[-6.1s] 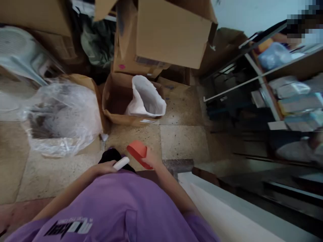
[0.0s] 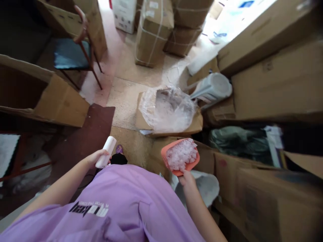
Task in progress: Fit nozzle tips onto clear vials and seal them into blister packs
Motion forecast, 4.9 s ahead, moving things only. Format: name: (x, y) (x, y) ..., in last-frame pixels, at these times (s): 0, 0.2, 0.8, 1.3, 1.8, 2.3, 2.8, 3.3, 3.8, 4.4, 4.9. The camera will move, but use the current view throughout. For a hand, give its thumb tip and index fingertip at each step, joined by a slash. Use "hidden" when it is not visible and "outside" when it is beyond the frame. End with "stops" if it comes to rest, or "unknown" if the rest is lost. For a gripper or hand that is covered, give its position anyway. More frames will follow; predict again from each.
orange plastic basket: (180, 157) (164, 131) (112, 52) (70, 13) outside outside outside outside outside outside outside
white power bank: (106, 152) (94, 139) (58, 97) (31, 57) (33, 36) outside outside outside outside outside outside
batch of clear nozzle tips: (181, 154) (164, 128) (110, 47) (65, 5) outside outside outside outside outside outside outside
left hand: (108, 154)/(111, 154) (95, 139)/(100, 140) (60, 93)/(66, 98) (32, 53)/(38, 60) (35, 33)/(40, 37) outside outside outside outside outside outside
right hand: (182, 161)/(180, 161) (167, 133)/(165, 134) (117, 47)/(117, 51) (74, 9)/(76, 15) outside outside outside outside outside outside unknown

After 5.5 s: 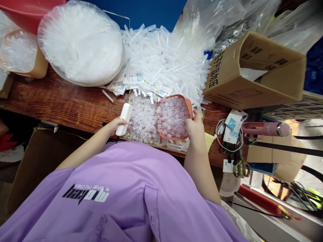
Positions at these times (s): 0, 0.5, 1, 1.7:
orange plastic basket: (175, 117) (179, 117) (177, 114) (187, 115)
batch of clear nozzle tips: (172, 118) (170, 120) (163, 124) (163, 124)
right hand: (185, 120)/(191, 109) (183, 123)/(193, 109) (179, 128)/(185, 112) (190, 131)/(199, 114)

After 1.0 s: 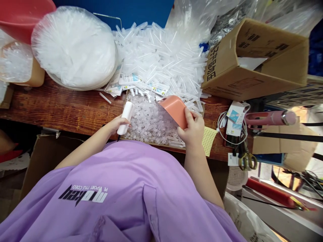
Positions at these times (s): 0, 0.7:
orange plastic basket: (175, 111) (185, 111)
white power bank: (125, 118) (117, 119)
left hand: (129, 123)/(131, 117) (122, 124)/(126, 122)
right hand: (178, 125)/(183, 108) (190, 128)/(196, 110)

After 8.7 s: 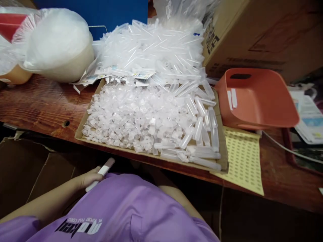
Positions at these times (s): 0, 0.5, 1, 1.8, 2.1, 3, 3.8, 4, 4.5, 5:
white power bank: (100, 174) (97, 177) (91, 177) (58, 124) (74, 113) (68, 114) stops
left hand: (106, 177)/(105, 174) (101, 181)/(107, 174) (94, 181)/(101, 174) (69, 132)/(55, 122) (85, 118)/(65, 110) (98, 146)/(96, 143) (116, 150)/(115, 153) (109, 165)/(107, 172) (170, 148)/(167, 147) (176, 143)/(171, 142)

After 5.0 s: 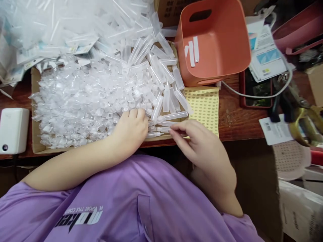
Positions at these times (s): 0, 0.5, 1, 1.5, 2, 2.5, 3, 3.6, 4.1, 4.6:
handful of clear vials: hidden hidden (147, 125) (157, 123) (141, 125) (96, 135) (70, 142) (90, 153) (83, 155) (61, 144)
clear nozzle tip: hidden hidden hidden (174, 108) (191, 117) (99, 114) (75, 137) (92, 146) (89, 144) (69, 136)
left hand: (141, 123)/(139, 123) (141, 118)/(142, 118) (136, 120)/(148, 109) (147, 131)/(150, 134) (149, 127)/(145, 132) (101, 144)/(110, 134) (72, 154)/(82, 144) (81, 156)/(98, 143) (74, 151)/(86, 140) (66, 145)/(76, 148)
right hand: (172, 133)/(170, 133) (173, 123)/(167, 125) (156, 122)/(152, 122) (170, 114)/(169, 107) (193, 119)/(197, 111) (91, 119)/(104, 104) (69, 137)/(83, 136) (84, 146)/(96, 149) (88, 141)/(95, 143) (99, 132)/(100, 122)

